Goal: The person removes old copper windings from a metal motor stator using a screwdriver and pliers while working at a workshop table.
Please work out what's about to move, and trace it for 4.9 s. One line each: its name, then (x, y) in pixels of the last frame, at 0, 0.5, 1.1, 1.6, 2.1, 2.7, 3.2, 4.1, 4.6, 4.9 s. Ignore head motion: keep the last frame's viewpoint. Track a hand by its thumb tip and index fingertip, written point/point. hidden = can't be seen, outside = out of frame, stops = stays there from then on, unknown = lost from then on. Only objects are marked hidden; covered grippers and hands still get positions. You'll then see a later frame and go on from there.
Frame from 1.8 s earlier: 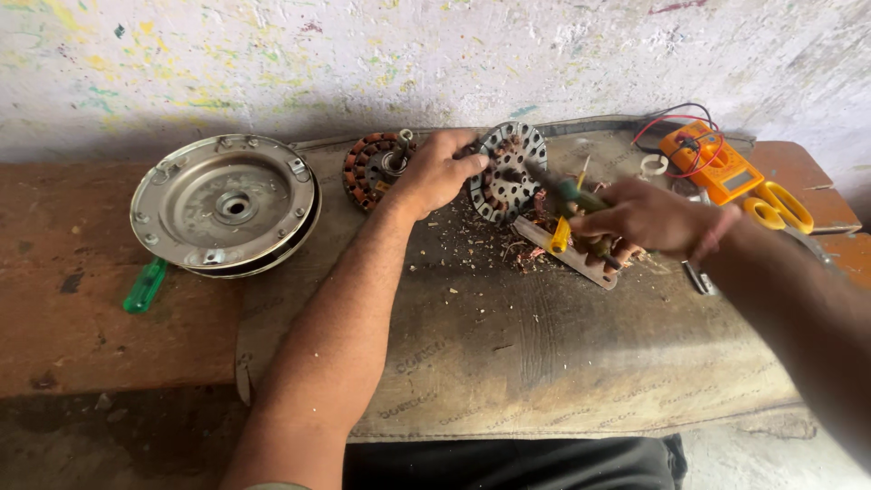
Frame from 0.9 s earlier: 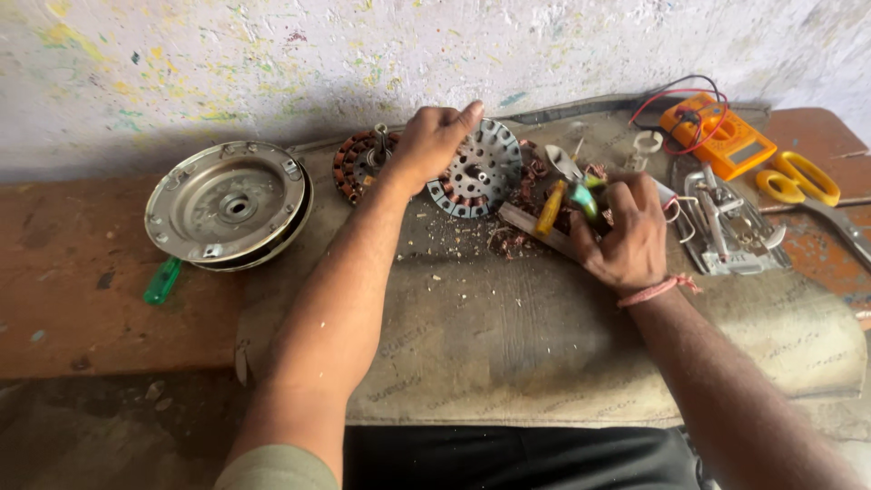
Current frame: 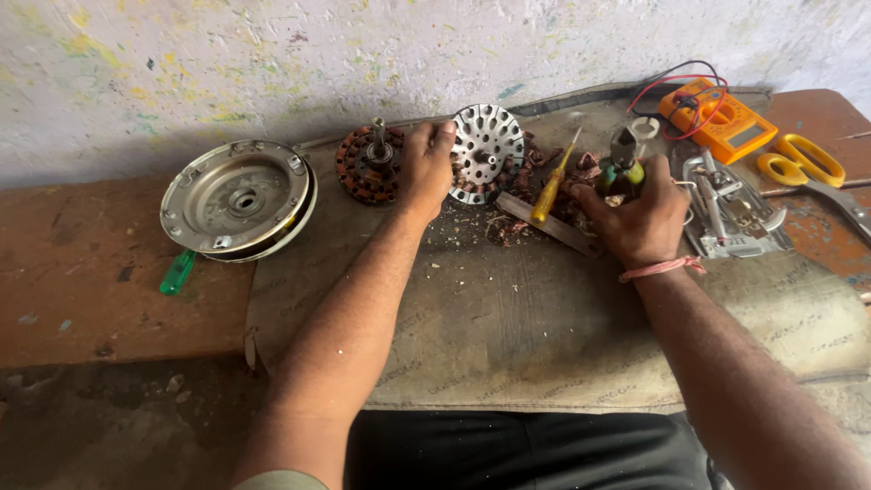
grey perforated stator disc: (483, 154) (478, 159) (477, 153) (474, 134) (465, 129) (466, 127) (425, 75) (438, 62) (436, 68) (431, 67)
green-handled cutting pliers: (622, 170) (615, 166) (616, 169) (611, 175) (614, 171) (625, 169) (476, 166) (489, 173) (481, 171) (478, 171)
left hand: (448, 121)/(451, 126) (448, 122)/(435, 166) (439, 122)/(456, 154) (418, 121)/(447, 133) (405, 118)/(440, 129) (402, 119)/(447, 134) (369, 82)/(407, 107) (383, 56)/(404, 105) (386, 64)/(411, 111) (381, 64)/(412, 104)
right hand: (579, 189)/(624, 174) (588, 185)/(613, 183) (593, 183)/(601, 188) (591, 186)/(601, 194) (590, 185)/(600, 189) (586, 182)/(584, 178) (496, 202)/(471, 193) (524, 197)/(485, 193) (503, 207)/(477, 199) (491, 206)/(478, 197)

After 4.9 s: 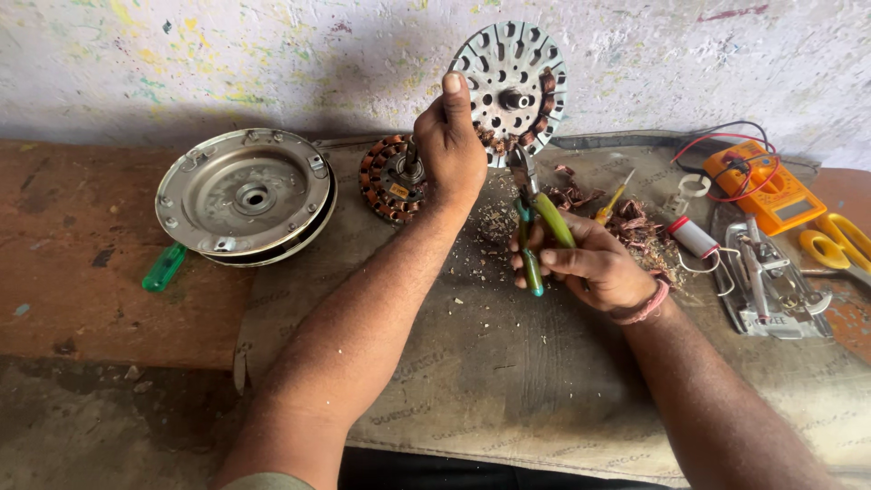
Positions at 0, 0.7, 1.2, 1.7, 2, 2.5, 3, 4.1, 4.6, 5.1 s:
left hand: (455, 83)/(474, 128) (458, 84)/(477, 122) (465, 91)/(483, 113) (472, 81)/(478, 119) (469, 83)/(480, 116) (454, 84)/(473, 116) (449, 84)/(469, 116) (442, 84)/(468, 116) (442, 88)/(470, 113) (456, 92)/(475, 121)
right hand: (547, 256)/(531, 242) (535, 259)/(525, 242) (531, 242)/(517, 222) (520, 258)/(520, 240) (537, 239)/(553, 213) (546, 245)/(528, 230) (547, 250)/(526, 234) (559, 260)/(532, 241) (552, 239)/(532, 218) (519, 266)/(520, 254)

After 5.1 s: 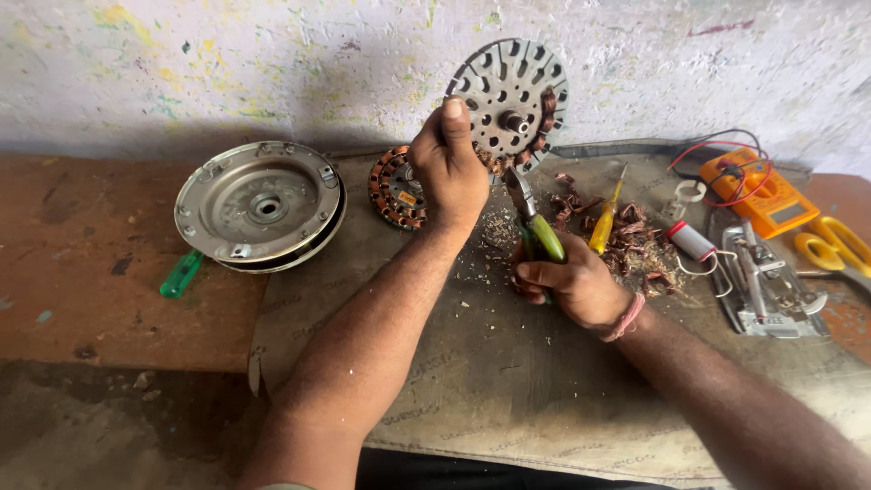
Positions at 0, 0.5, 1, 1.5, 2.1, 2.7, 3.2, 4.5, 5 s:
grey perforated stator disc: (506, 110) (496, 123) (516, 158) (532, 179) (532, 192) (531, 194) (528, 192) (519, 180) (519, 184)
green-handled cutting pliers: (535, 229) (567, 191) (609, 204) (674, 262) stops
flat steel blade: hidden (564, 283) (564, 283) (568, 287) (628, 282) (649, 246) (573, 225) (549, 231) (557, 196)
left hand: (455, 105)/(473, 132) (435, 107)/(472, 140) (469, 125)/(479, 173) (508, 133)/(488, 178) (523, 149)/(503, 189) (523, 184)/(521, 183) (521, 180)/(516, 191) (510, 164)/(496, 142) (517, 157)/(495, 132)
right hand: (519, 271)/(519, 260) (579, 210)/(594, 183) (580, 234)/(628, 205) (608, 291)/(617, 293) (647, 291)/(651, 284) (625, 280)/(639, 265) (567, 251)/(578, 213) (548, 265)/(560, 217) (563, 221)/(574, 180)

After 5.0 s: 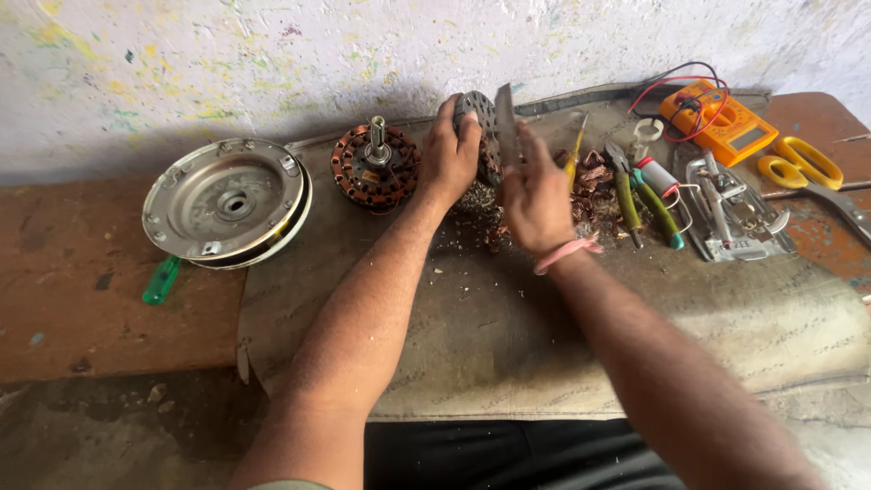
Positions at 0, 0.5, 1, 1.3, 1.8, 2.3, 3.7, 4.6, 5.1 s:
flat steel blade: (508, 139) (498, 143) (503, 161) (535, 178) (497, 140) (498, 145) (498, 142) (545, 144) (502, 137)
left hand: (473, 110)/(450, 89) (472, 117)/(452, 95) (470, 113)/(458, 95) (468, 115)/(455, 100) (471, 117)/(454, 97) (470, 114)/(453, 97) (472, 114)/(451, 94) (471, 114)/(466, 105) (474, 117)/(456, 95)
right hand: (521, 166)/(528, 123) (509, 170)/(517, 132) (507, 189)/(515, 145) (544, 201)/(560, 149) (506, 175)/(515, 128) (501, 175)/(514, 127) (501, 177)/(514, 131) (533, 193)/(551, 139) (504, 173)/(517, 130)

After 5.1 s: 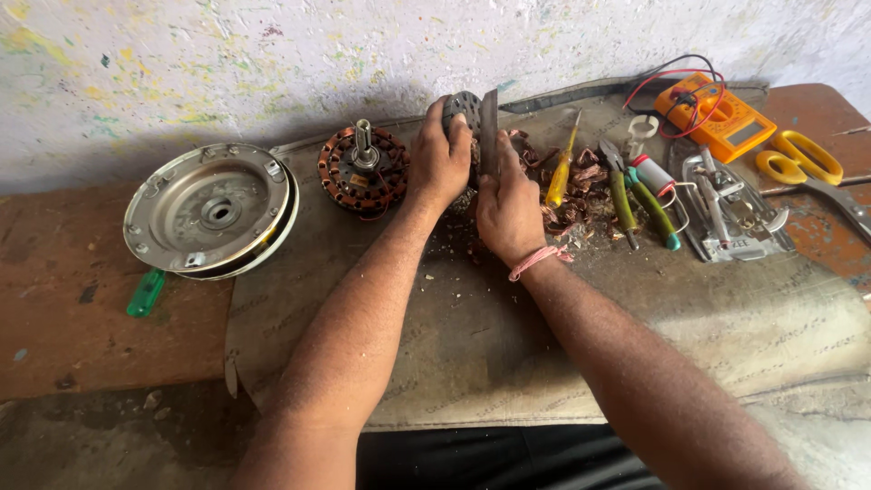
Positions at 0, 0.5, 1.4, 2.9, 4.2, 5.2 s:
flat steel blade: (489, 142) (490, 189) (485, 138) (497, 130) (512, 188) (484, 143)
right hand: (491, 179)/(504, 134) (496, 234)/(505, 180) (494, 169)/(505, 122) (502, 169)/(512, 121) (529, 223)/(541, 165) (486, 181)/(500, 133)

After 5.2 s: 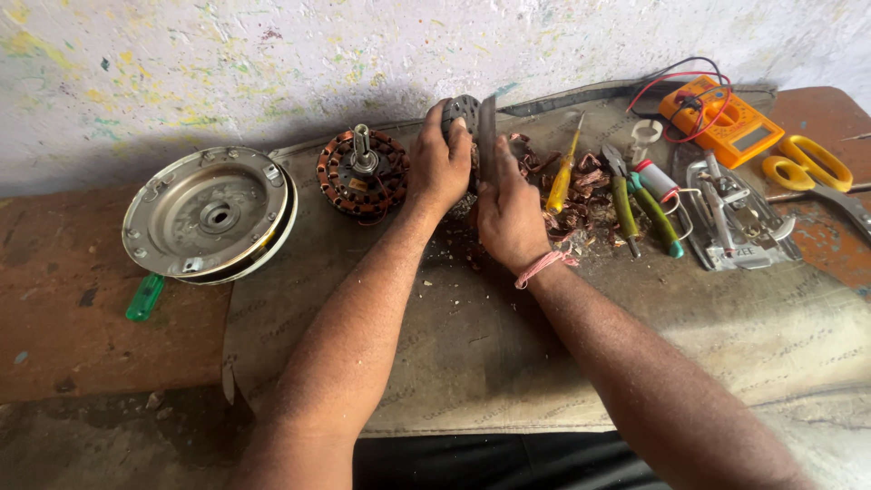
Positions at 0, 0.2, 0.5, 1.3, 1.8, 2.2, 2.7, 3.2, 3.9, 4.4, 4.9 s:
flat steel blade: (487, 148) (488, 164) (491, 166) (488, 141) (489, 143) (486, 171) (498, 128) (484, 146) (493, 140) (486, 139) (485, 166)
right hand: (489, 187)/(504, 139) (489, 205)/(502, 150) (494, 200)/(506, 149) (495, 184)/(505, 137) (492, 182)/(505, 133) (493, 208)/(501, 155) (500, 168)/(515, 118) (487, 180)/(499, 129) (497, 173)/(510, 126) (489, 172)/(500, 119) (489, 201)/(497, 148)

